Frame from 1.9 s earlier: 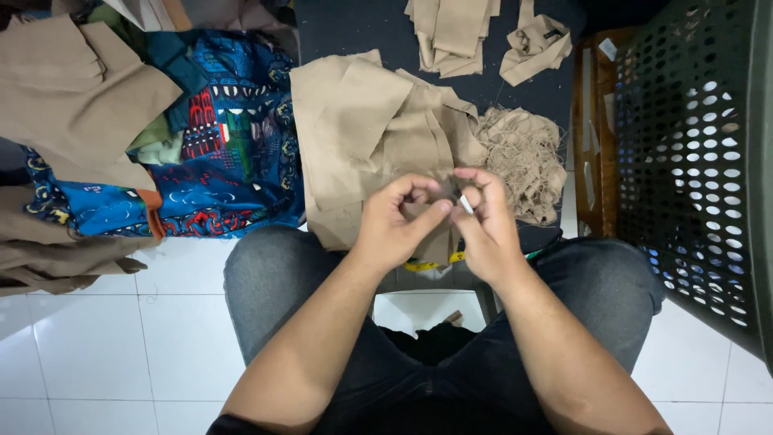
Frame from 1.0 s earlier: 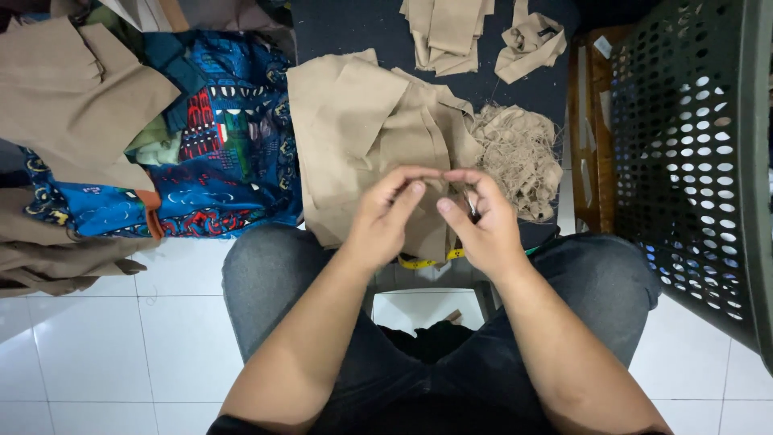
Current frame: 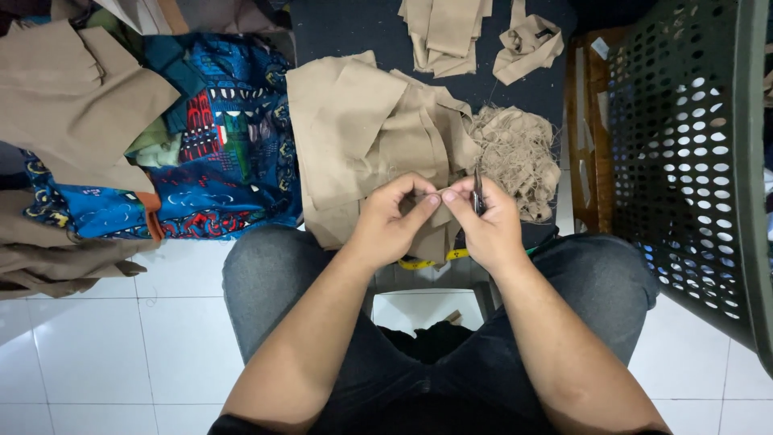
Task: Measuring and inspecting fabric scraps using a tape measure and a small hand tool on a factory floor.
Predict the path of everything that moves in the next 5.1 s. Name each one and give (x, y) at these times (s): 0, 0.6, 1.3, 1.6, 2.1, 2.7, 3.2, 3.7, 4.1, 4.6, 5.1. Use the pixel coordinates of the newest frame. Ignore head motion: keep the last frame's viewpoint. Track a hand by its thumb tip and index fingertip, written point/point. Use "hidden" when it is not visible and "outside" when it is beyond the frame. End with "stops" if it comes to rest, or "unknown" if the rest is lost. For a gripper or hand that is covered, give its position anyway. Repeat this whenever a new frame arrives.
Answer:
black thread snips: (478, 193) (478, 193) (474, 197) (474, 196) (474, 182) hidden hidden hidden hidden (466, 205) (461, 201)
right hand: (445, 195)/(449, 192) (444, 196)/(448, 193) (443, 199)/(446, 195) (445, 196)/(447, 194) (474, 182)/(448, 182) (476, 188)/(449, 180) (465, 190)/(449, 175) (459, 193)/(446, 181) (453, 195)/(445, 181) (449, 199)/(446, 183) (448, 201)/(444, 186)

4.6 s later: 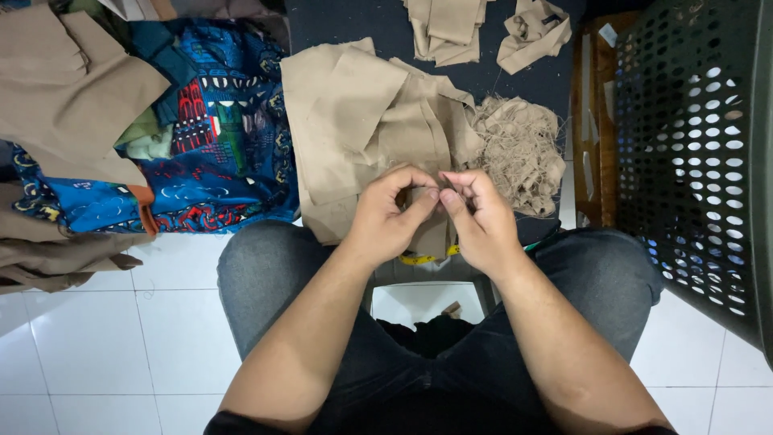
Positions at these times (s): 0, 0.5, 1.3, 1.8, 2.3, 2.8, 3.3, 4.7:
black thread snips: (465, 201) (460, 196) (459, 197) (462, 199) (461, 203) (460, 202) (461, 194) (568, 162)
left hand: (434, 194)/(436, 194) (431, 190)/(435, 189) (431, 185)/(434, 183) (437, 197)/(437, 188) (437, 199)/(435, 185) (439, 199)/(435, 185) (439, 197)/(437, 184) (427, 328)/(428, 308)
right hand: (448, 194)/(445, 178) (447, 196)/(443, 180) (444, 196)/(442, 182) (441, 197)/(441, 185) (441, 201)/(444, 190) (441, 202)/(446, 192) (451, 195)/(451, 182) (540, 146)/(541, 142)

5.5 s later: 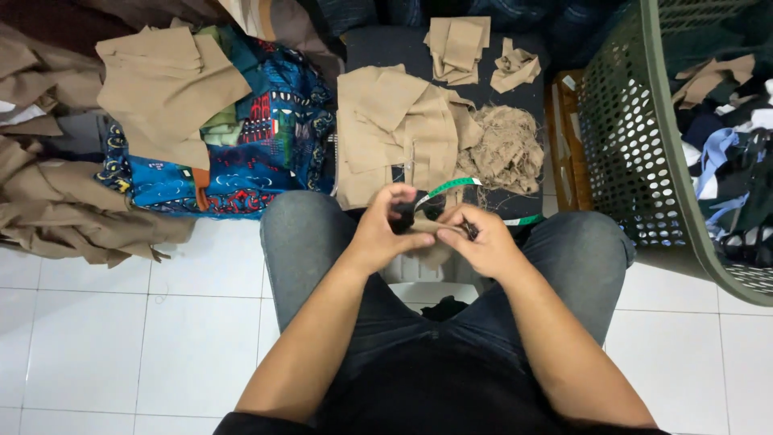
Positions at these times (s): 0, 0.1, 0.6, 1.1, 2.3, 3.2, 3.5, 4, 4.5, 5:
black thread snips: (467, 227) (470, 223) (467, 219) (479, 213) (462, 219) (466, 205) (495, 149) hidden hidden hidden
wide tan fabric strip: (431, 238) (435, 229) (433, 220) (439, 210) (431, 217) (430, 207) (459, 145) (457, 44) (479, 45) (472, 48)
green and yellow tape measure: (444, 187) (444, 187) (444, 187) (444, 187) (444, 187) (444, 187) (425, 174) (425, 170) (424, 171) (426, 178)
left hand: (439, 243)/(420, 194) (437, 248)/(428, 207) (436, 223)/(429, 210) (428, 231)/(423, 204) (419, 210)/(420, 199) (422, 212)/(420, 194) (419, 207)/(396, 183) (428, 225)/(412, 195) (428, 218)/(423, 203) (428, 227)/(425, 202)
right hand: (435, 235)/(444, 232) (439, 232)/(449, 232) (435, 238)/(447, 220) (447, 224)/(459, 182) (431, 231)/(439, 211) (439, 214)/(444, 210) (467, 154)/(474, 149) (466, 58)/(467, 53) (476, 79)/(497, 64) (487, 62)/(487, 52)

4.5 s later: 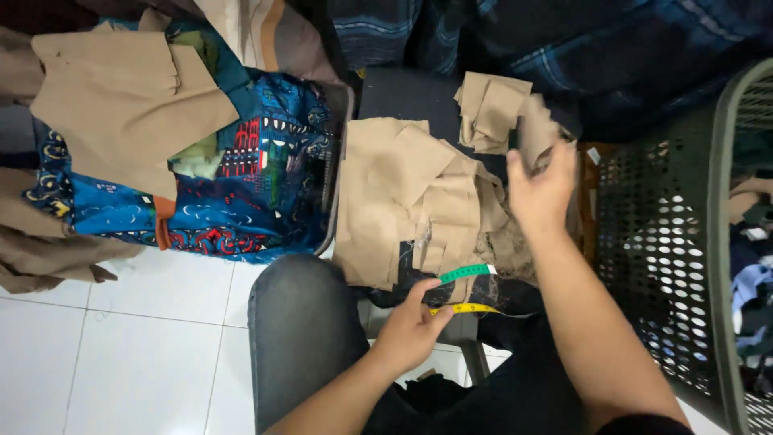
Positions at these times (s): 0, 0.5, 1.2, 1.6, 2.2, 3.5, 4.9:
black thread snips: hidden hidden hidden hidden (494, 245) hidden (470, 327)
wide tan fabric strip: (535, 128) (523, 124) (497, 111) (512, 107) stops
narrow tan fabric strip: hidden hidden hidden hidden (460, 227) (455, 311) (426, 299)
green and yellow tape measure: (454, 275) (454, 284) (443, 266) (447, 277) (446, 340) outside outside
left hand: (446, 313)/(438, 285) (443, 321)/(440, 283) (443, 331)/(446, 298) (447, 329)/(446, 305) (443, 324)/(439, 304) (434, 381)/(440, 368) (415, 277)/(413, 263)
right hand: (517, 153)/(544, 140) (533, 135)/(532, 119) (492, 124)/(555, 97) (493, 178)/(499, 175) (465, 245)/(474, 241) (467, 258)/(461, 260) (444, 340)/(450, 334)

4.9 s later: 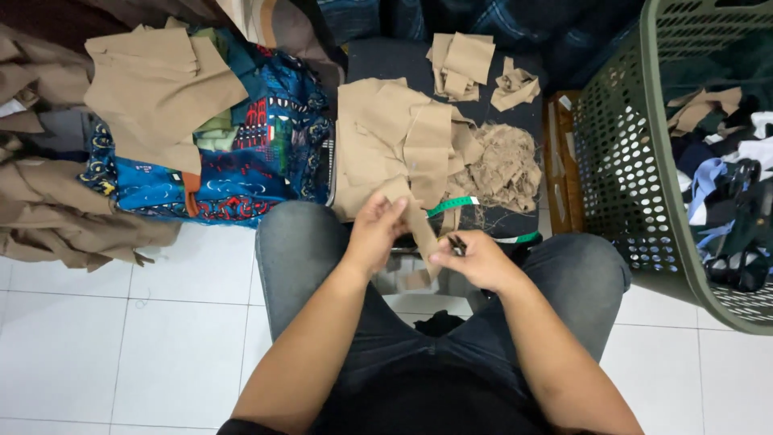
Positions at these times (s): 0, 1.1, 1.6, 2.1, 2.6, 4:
black thread snips: (458, 245) (514, 195) (461, 222) (439, 236) (457, 237) (465, 223)
narrow tan fabric strip: (417, 224) (463, 218) (447, 205) (435, 218) (426, 236) (431, 223)
left hand: (404, 202)/(403, 196) (440, 255)/(444, 244) (419, 219)/(424, 209) (424, 212)/(434, 214) (420, 207)/(423, 221) (428, 223)/(419, 204)
right hand: (436, 259)/(441, 255) (497, 186)/(500, 184) (427, 226)/(436, 223) (418, 258)/(426, 260) (427, 256)/(434, 243) (434, 231)/(440, 217)

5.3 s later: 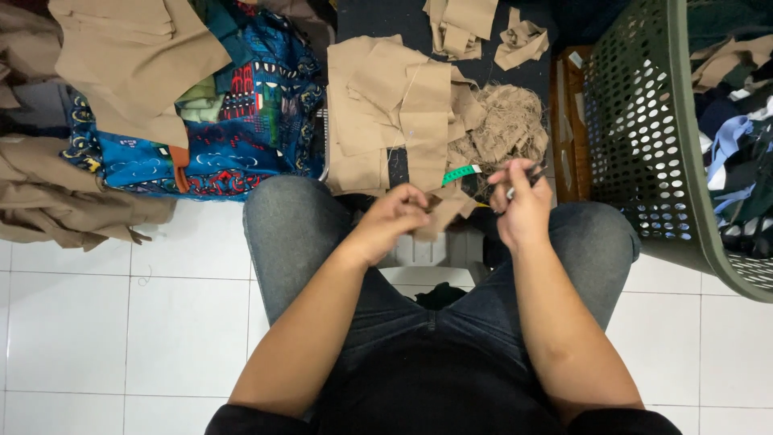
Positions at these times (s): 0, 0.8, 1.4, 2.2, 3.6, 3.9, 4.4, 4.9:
black thread snips: (527, 179) (483, 200) (478, 194) (478, 197) (474, 206) (468, 202) (468, 212) (477, 196)
narrow tan fabric strip: (444, 214) (432, 214) (439, 200) (422, 204) (415, 195) (429, 207) (416, 192) (413, 190)
left hand: (430, 218)/(431, 204) (439, 219)/(438, 189) (433, 215)/(434, 199) (426, 215)/(429, 188) (420, 215)/(423, 172) (432, 226)/(438, 179) (421, 215)/(419, 165) (419, 215)/(417, 163)
right hand: (518, 161)/(512, 165) (473, 190)/(467, 193) (452, 193)/(447, 189) (447, 208)/(449, 202) (451, 220)/(451, 214) (440, 211)/(443, 195) (440, 228)/(441, 224) (446, 205)/(450, 194)

